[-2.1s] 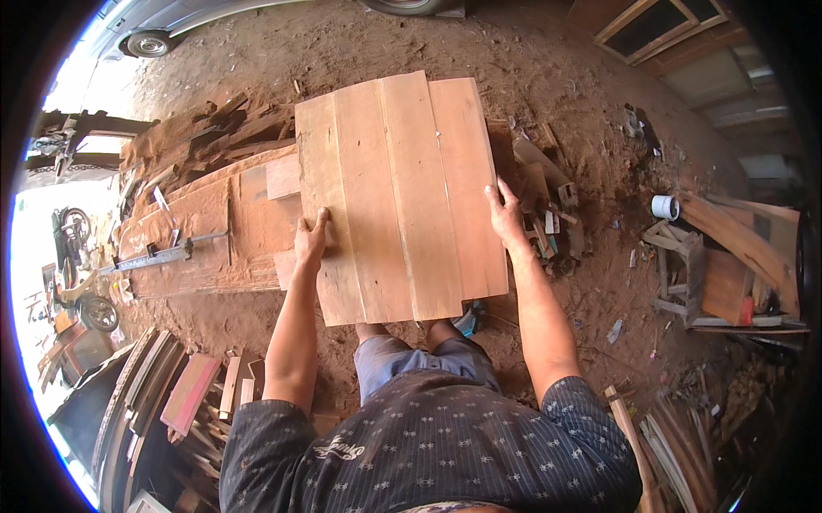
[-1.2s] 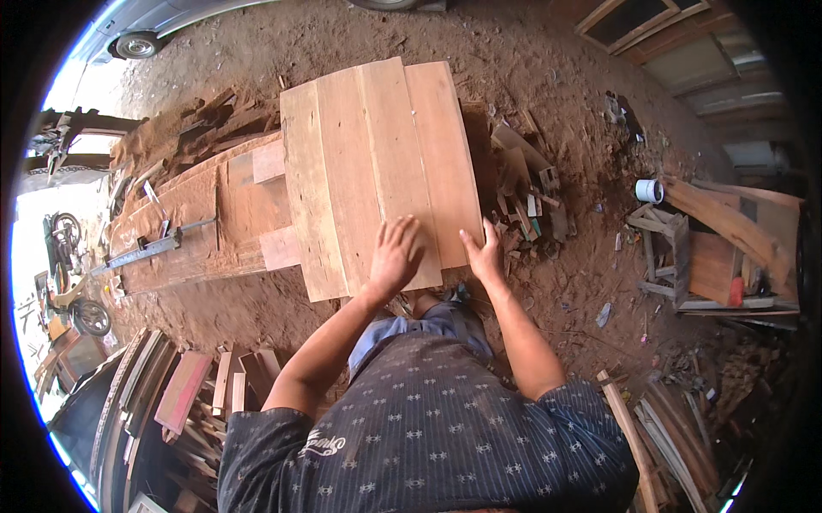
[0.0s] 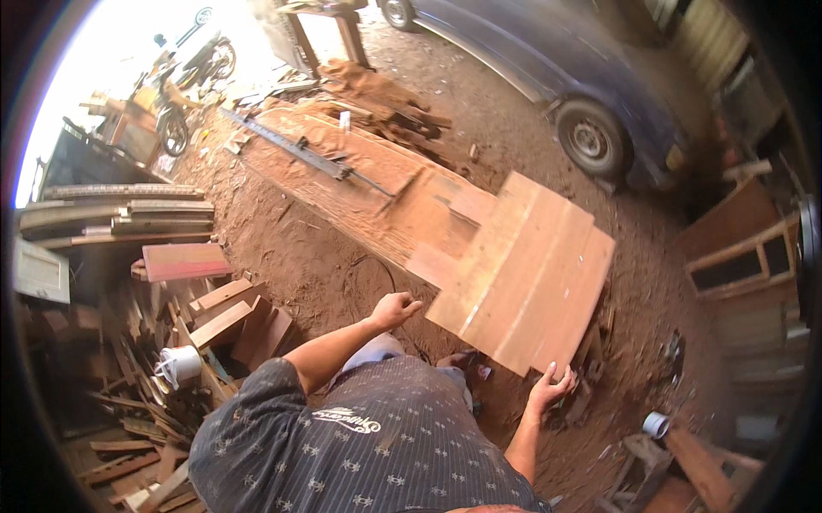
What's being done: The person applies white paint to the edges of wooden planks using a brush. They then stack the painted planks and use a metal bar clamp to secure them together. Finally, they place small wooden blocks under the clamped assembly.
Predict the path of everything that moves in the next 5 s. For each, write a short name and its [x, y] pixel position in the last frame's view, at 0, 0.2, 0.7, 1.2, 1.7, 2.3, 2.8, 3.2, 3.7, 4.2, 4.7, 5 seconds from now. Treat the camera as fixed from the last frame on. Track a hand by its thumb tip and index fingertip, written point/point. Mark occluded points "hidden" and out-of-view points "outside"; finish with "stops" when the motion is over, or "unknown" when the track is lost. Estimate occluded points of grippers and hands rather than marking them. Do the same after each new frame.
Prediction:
long metal bar clamp: [306, 154] [306, 154] [306, 154] [278, 140] [269, 135] [255, 130] [251, 129] [255, 134] [257, 134] [258, 136] [261, 131] [265, 135]
left hand: [420, 305]/[410, 309] [345, 298]/[342, 309] [273, 331]/[278, 341] [249, 291]/[254, 300] [269, 165]/[275, 174] [273, 149]/[284, 148] [274, 149]/[281, 151] [275, 158]/[281, 158] [274, 155]/[283, 152] [254, 136]/[273, 136] [277, 129]/[282, 139] [273, 139]/[280, 158]
right hand: [553, 363]/[568, 366] [514, 304]/[533, 302] [342, 216]/[354, 205] [336, 182]/[347, 165] [321, 181]/[332, 170] [272, 162]/[288, 156] [264, 153]/[277, 154] [271, 158]/[274, 162] [268, 163]/[276, 167] [269, 167]/[284, 161] [268, 150]/[287, 142] [281, 163]/[290, 167]

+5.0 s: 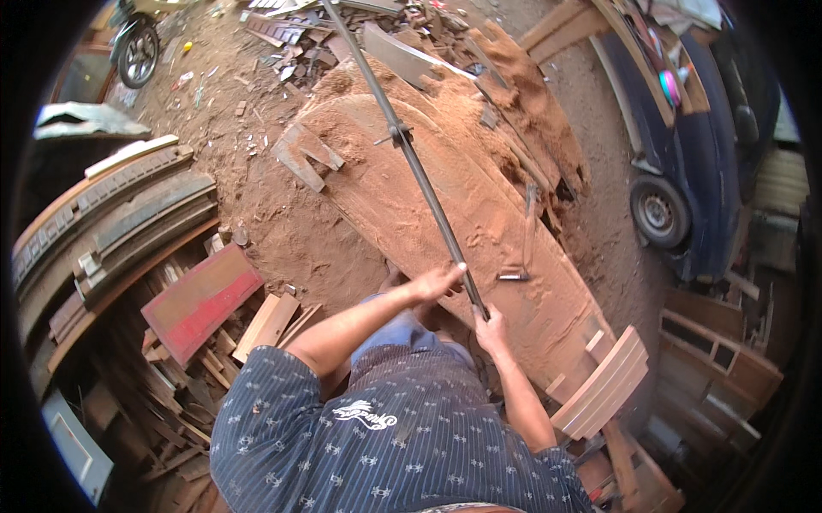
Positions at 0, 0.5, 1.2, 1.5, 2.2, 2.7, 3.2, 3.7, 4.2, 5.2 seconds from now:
long metal bar clamp: [462, 269] [486, 378] [541, 474] [562, 470] [609, 417] [607, 392] [598, 379] [587, 366] [573, 346] [572, 349]
left hand: [462, 261]/[455, 277] [479, 397]/[491, 376] [530, 465]/[531, 451] [551, 452]/[551, 442] [600, 407]/[605, 399] [598, 384]/[599, 378] [589, 369]/[586, 367] [565, 347]/[558, 340] [548, 324]/[543, 319] [545, 328]/[549, 321]
right hand: [473, 308]/[478, 306] [489, 408]/[500, 400] [549, 491]/[549, 488] [566, 499]/[569, 496] [612, 438]/[616, 436] [613, 406]/[615, 402] [615, 405]/[616, 402] [612, 398]/[617, 392] [557, 314]/[554, 315] [605, 366]/[605, 364]

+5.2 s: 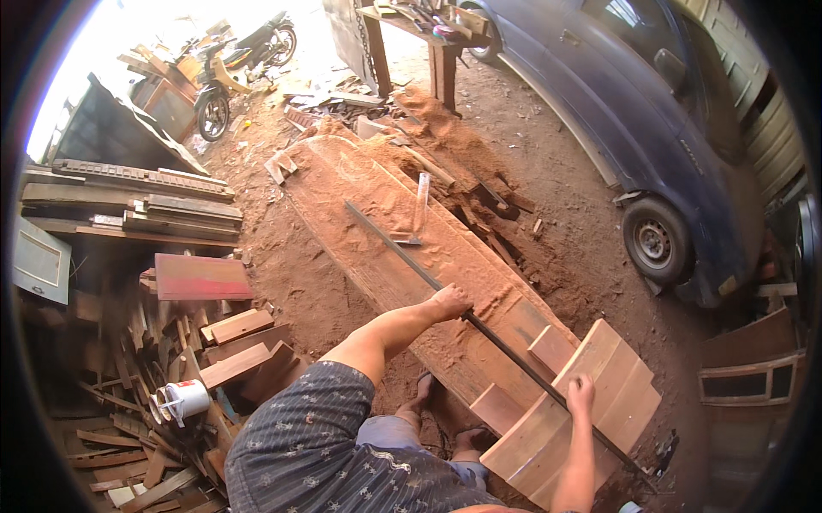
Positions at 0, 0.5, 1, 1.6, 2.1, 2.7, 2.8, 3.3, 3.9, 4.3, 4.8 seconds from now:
long metal bar clamp: [511, 354] [540, 382] [553, 395] [560, 400] [545, 386] [535, 379] [534, 378] [535, 380] [559, 398] [587, 421] [592, 427]
thin metal pin: [577, 382] hidden hidden hidden [616, 422] [559, 370] [558, 368] [549, 370] [592, 368] hidden hidden
left hand: [461, 317]/[467, 310] [519, 377]/[529, 366] [505, 367]/[517, 355] [524, 381]/[535, 370] [520, 376]/[527, 364] [534, 389]/[541, 376] [535, 389]/[542, 376] [534, 390]/[541, 376] [555, 391]/[555, 364] [601, 441]/[612, 420] [612, 456]/[621, 441]
right hand: [570, 379]/[573, 381] [606, 446]/[613, 438] [607, 441]/[607, 439] [606, 439]/[606, 438] [609, 422]/[612, 416] [563, 361]/[571, 355] [559, 360]/[568, 353] [549, 362]/[555, 353] [604, 361]/[606, 356] [652, 461]/[643, 466] [641, 460]/[630, 460]

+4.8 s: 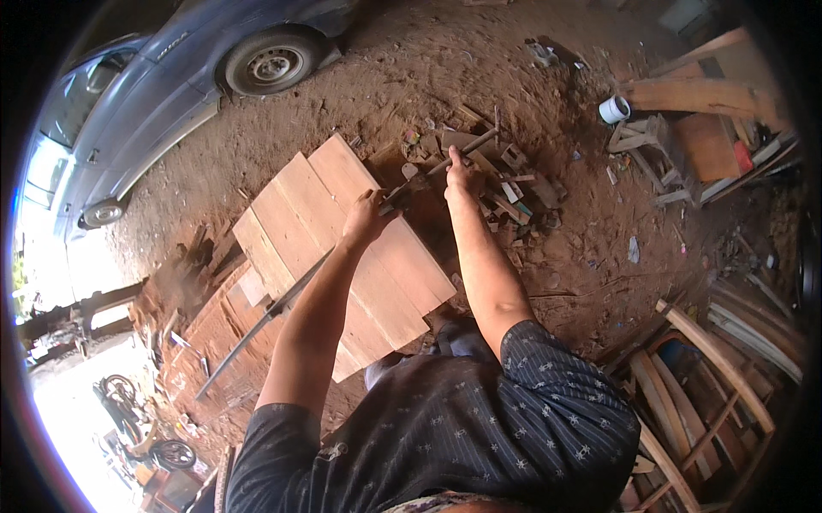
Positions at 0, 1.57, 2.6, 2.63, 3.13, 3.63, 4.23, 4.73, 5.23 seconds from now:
long metal bar clamp: [342, 246] [340, 245] [286, 296] [286, 297] [274, 310] [274, 309] [275, 309] [276, 308] [284, 303]
thin metal pin: hidden hidden [280, 282] [275, 282] [271, 282] [279, 280] [278, 284] [251, 281] [297, 324]
left hand: [400, 212]/[388, 193] [399, 214]/[389, 195] [287, 310]/[277, 299] [286, 311]/[276, 301] [278, 320]/[270, 312] [285, 314]/[262, 295] [279, 315]/[269, 311] [277, 321]/[269, 310] [280, 317]/[272, 302]
right hand: [454, 144]/[455, 157] [441, 164]/[449, 168] [268, 269]/[271, 256] [264, 271]/[267, 259] [260, 274]/[261, 264] [267, 274]/[266, 264] [267, 280]/[269, 272] [247, 276]/[249, 270] [301, 339]/[302, 333]

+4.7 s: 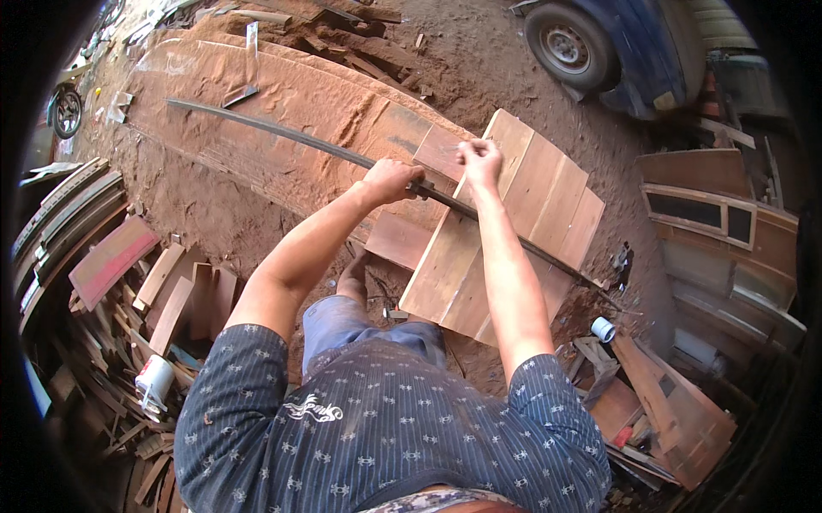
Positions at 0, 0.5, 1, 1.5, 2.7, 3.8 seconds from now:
long metal bar clamp: [430, 191] [445, 200] [457, 204] stops
thin metal pin: [453, 150] [419, 222] [391, 204] stops
left hand: [413, 197]/[418, 180] [422, 200]/[435, 183] [389, 184]/[401, 166] [396, 187]/[411, 168] stops
right hand: [460, 145]/[466, 143] [408, 236]/[411, 231] [383, 220]/[386, 216] stops

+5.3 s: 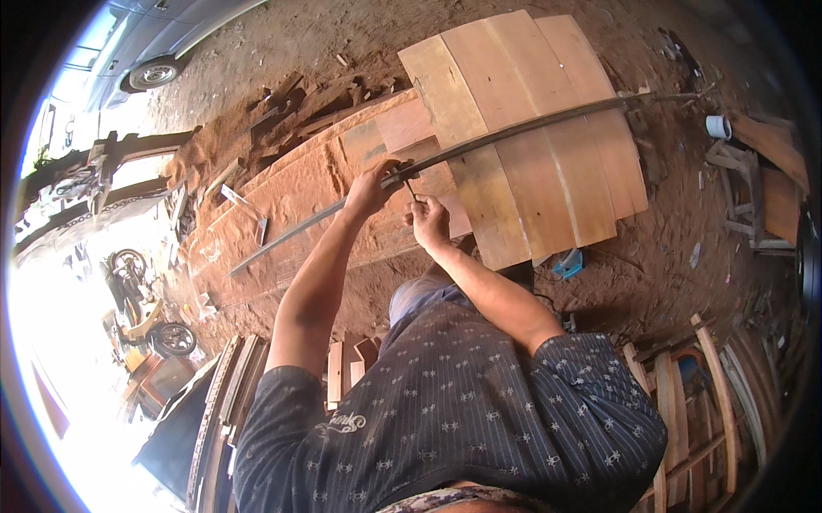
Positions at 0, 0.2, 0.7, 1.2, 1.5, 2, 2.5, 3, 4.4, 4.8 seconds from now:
long metal bar clamp: [456, 150] [454, 150] [458, 149] [458, 149] [482, 141] [486, 140] [475, 145] [504, 135] [567, 120] [567, 120]
thin metal pin: [411, 191] [420, 189] [410, 184] [406, 175] [403, 156] [403, 156] [403, 156] [403, 156] hidden hidden
left hand: [403, 185]/[398, 163] [407, 182]/[402, 161] [401, 183]/[396, 157] [399, 183]/[390, 148] [380, 188]/[372, 172] [383, 186]/[380, 176] [390, 185]/[387, 176] [386, 185]/[385, 175] [617, 223]/[612, 221] [642, 256]/[635, 250]
right hand: [414, 204]/[413, 201] [421, 200]/[421, 198] [409, 187]/[412, 183] [407, 180]/[416, 181] [456, 157]/[463, 153] [535, 124]/[542, 122] [546, 123]/[546, 121] [547, 122]/[545, 121] [651, 301]/[648, 303] [684, 239]/[682, 238]

